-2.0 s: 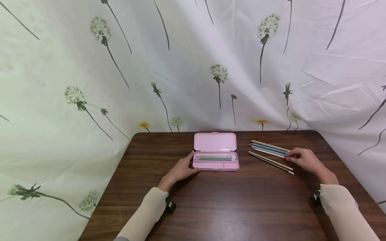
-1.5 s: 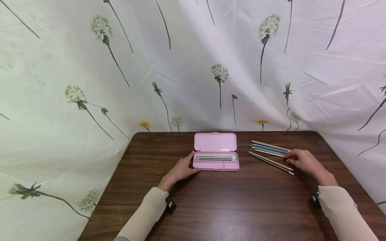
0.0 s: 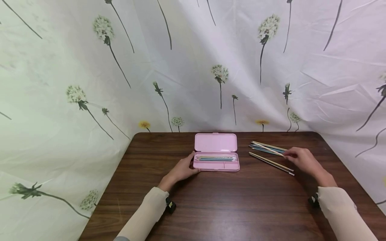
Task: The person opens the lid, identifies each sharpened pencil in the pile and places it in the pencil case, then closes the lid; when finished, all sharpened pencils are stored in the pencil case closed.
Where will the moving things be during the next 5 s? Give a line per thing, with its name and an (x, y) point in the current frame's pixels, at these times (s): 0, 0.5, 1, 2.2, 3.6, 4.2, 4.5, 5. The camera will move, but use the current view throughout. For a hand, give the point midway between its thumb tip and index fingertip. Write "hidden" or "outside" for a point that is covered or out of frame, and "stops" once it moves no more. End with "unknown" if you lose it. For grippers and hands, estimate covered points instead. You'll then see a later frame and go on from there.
yellow sharpened pencil: (270, 149) (255, 142) (239, 139) (216, 151) (216, 155) stops
right hand: (276, 156) (262, 148) (247, 142) (222, 150) (224, 152) (251, 144) (266, 146) (278, 154)

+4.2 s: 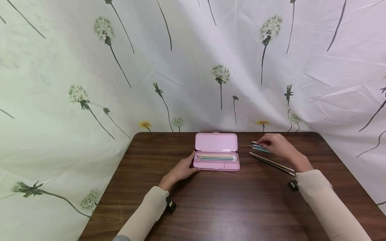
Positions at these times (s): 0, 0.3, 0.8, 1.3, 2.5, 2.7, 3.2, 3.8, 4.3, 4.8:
light blue sharpened pencil: (265, 150) (265, 150) (265, 150) (270, 152) (270, 149) (268, 147) (253, 140) (230, 138) (218, 144) (216, 152)
right hand: (251, 145) (266, 146) (278, 154) (278, 158) (277, 157) (274, 153) (259, 144) (237, 140) (224, 145) (220, 152)

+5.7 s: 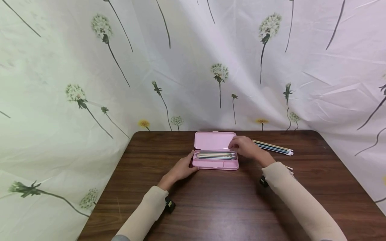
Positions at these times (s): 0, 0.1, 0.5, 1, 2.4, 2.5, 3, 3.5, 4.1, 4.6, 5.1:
teal sharpened pencil: (271, 147) (271, 147) (271, 147) (271, 147) (269, 147) (269, 147) (270, 146) (267, 142) (251, 136) (238, 135) (225, 139)
right hand: (223, 149) (226, 146) (246, 137) (270, 139) (279, 152) (279, 152) (279, 151) (274, 146) (257, 138) (245, 137) (233, 139)

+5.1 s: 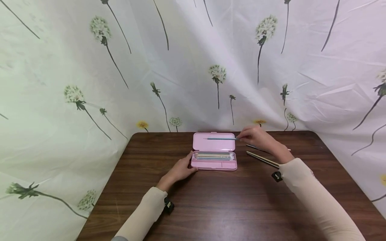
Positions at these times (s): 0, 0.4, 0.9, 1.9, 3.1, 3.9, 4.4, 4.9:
pink pencil case with hinged lid: (214, 151) (214, 151) (214, 151) (214, 151) (214, 151) (214, 158) stops
teal sharpened pencil: (223, 139) (216, 145) (214, 154) (214, 157) (214, 157) hidden hidden hidden
right hand: (231, 140) (221, 145) (219, 155) (219, 149) (209, 133) (199, 151) (200, 163) (200, 165)

